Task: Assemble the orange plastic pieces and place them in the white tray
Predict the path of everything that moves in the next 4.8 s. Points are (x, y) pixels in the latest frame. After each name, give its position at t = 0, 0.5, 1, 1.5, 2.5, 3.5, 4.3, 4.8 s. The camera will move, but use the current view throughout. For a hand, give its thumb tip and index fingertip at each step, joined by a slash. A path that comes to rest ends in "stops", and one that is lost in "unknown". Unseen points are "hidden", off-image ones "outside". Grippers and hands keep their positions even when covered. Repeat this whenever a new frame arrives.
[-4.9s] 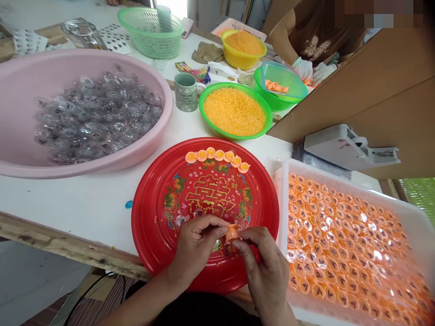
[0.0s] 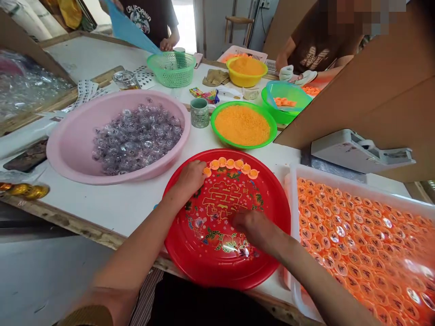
orange plastic piece: (207, 171) (209, 199) (217, 218) (235, 224) (246, 224) (246, 230) (259, 211) (302, 178)
left hand: (204, 173)/(207, 174) (210, 199)/(210, 197) (221, 222)/(219, 214) (241, 234)/(240, 223) (247, 231)/(248, 230) (245, 236)/(244, 224) (265, 216)/(258, 208) (245, 170)/(249, 167)

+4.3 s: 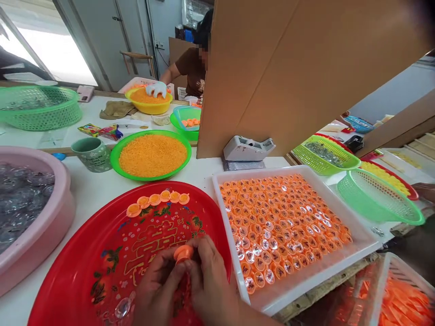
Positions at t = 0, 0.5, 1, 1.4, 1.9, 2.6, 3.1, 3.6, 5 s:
orange plastic piece: (184, 254) (226, 187) hidden hidden hidden hidden hidden hidden hidden
orange plastic piece: (184, 198) (184, 198) (178, 226) (146, 294) (161, 293) (174, 295) (174, 283) (175, 280) (175, 287)
left hand: (189, 258)/(186, 249) (170, 206)/(174, 200) (172, 229)/(173, 230) (150, 298)/(150, 280) (167, 298)/(166, 283) (180, 307)/(186, 285) (173, 297)/(176, 267) (175, 292)/(177, 267) (170, 298)/(170, 269)
right hand: (190, 260)/(184, 253) (223, 184)/(224, 186) (196, 302)/(180, 314) (183, 310)/(183, 315) (172, 293)/(177, 279) (176, 301)/(174, 290) (176, 292)/(180, 284) (180, 286)/(179, 286) (184, 289)/(179, 290)

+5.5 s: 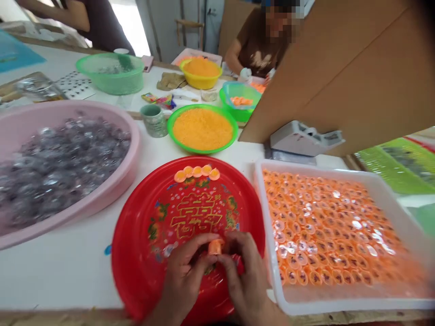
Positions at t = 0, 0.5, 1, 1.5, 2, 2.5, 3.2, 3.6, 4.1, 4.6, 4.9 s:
orange plastic piece: (214, 174) (214, 174) (214, 174) (210, 198) (203, 212) (194, 230) (211, 241) (215, 247) (215, 239) (213, 245) (213, 248)
orange plastic piece: (215, 246) (241, 214) (270, 171) hidden hidden hidden hidden hidden hidden hidden hidden
left hand: (213, 253)/(216, 239) (244, 216)/(239, 209) (208, 176)/(207, 170) (207, 198)/(210, 196) unknown
right hand: (227, 252)/(223, 244) (247, 219)/(243, 214) (270, 167)/(272, 173) (230, 247)/(224, 256) (162, 272)/(161, 274) (214, 234)/(217, 233) (219, 247)/(222, 243) (223, 245)/(220, 246) (223, 246)/(222, 247) (222, 255)/(217, 260) (225, 255)/(220, 238)

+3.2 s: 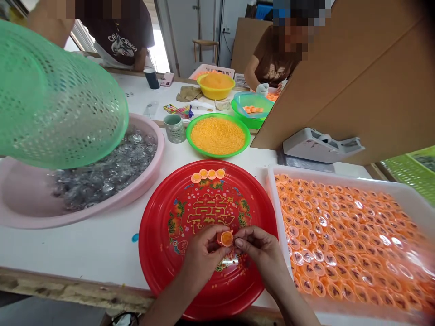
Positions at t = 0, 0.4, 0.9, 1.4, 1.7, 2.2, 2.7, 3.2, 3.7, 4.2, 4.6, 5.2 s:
orange plastic piece: (220, 173) (220, 173) (220, 173) (220, 173) (220, 173) (220, 173) (220, 173) (218, 189) (203, 222) (208, 231) (219, 237) (228, 238)
orange plastic piece: (226, 238) (230, 244) (230, 235) (229, 240) (229, 243) (234, 235) (318, 185) hidden hidden hidden hidden hidden
left hand: (231, 247)/(231, 232) (233, 251)/(237, 234) (228, 245)/(233, 238) (230, 247)/(229, 229) (229, 250)/(227, 235) (240, 242)/(235, 236) (226, 172)/(223, 171) (219, 188)/(220, 186) (207, 227)/(206, 216) (219, 238)/(215, 222) (218, 233)/(221, 227) (233, 242)/(231, 234)
right hand: (235, 241)/(237, 240) (238, 242)/(236, 242) (238, 242)/(238, 242) (238, 249)/(234, 252) (241, 249)/(236, 232) (241, 241)/(238, 229) (312, 180)/(316, 184) (289, 170)/(286, 172) (229, 189)/(222, 191) (226, 242)/(228, 237) (229, 250)/(229, 241) (235, 241)/(234, 243)

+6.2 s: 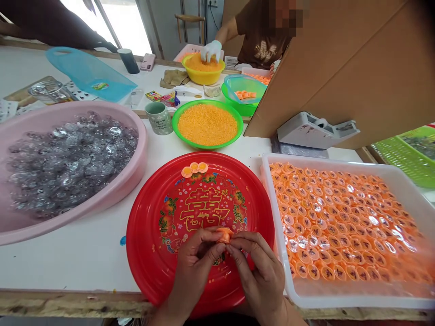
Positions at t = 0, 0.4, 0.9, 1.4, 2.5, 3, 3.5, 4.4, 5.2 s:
orange plastic piece: (194, 168) (194, 168) (194, 168) (194, 168) (194, 168) (194, 168) (196, 181) (200, 211) (213, 214)
orange plastic piece: (203, 168) (203, 168) (203, 168) (203, 168) (203, 168) (203, 168) (206, 175) (211, 214) (224, 241)
orange plastic piece: (225, 235) (224, 239) (225, 239) (226, 237) (228, 221) (315, 171) hidden hidden hidden
left hand: (223, 244)/(222, 240) (221, 245)/(223, 242) (225, 247)/(225, 231) (231, 241)/(227, 234) (241, 225)/(234, 217) (198, 170)/(197, 163) (203, 176)/(205, 170) (199, 213)/(205, 207) (226, 247)/(229, 232)
right hand: (238, 245)/(230, 244) (237, 251)/(226, 248) (238, 247)/(228, 241) (234, 250)/(228, 239) (238, 229)/(235, 220) (314, 166)/(305, 170) (259, 241)/(255, 243) (246, 254)/(232, 253) (244, 247)/(240, 235)

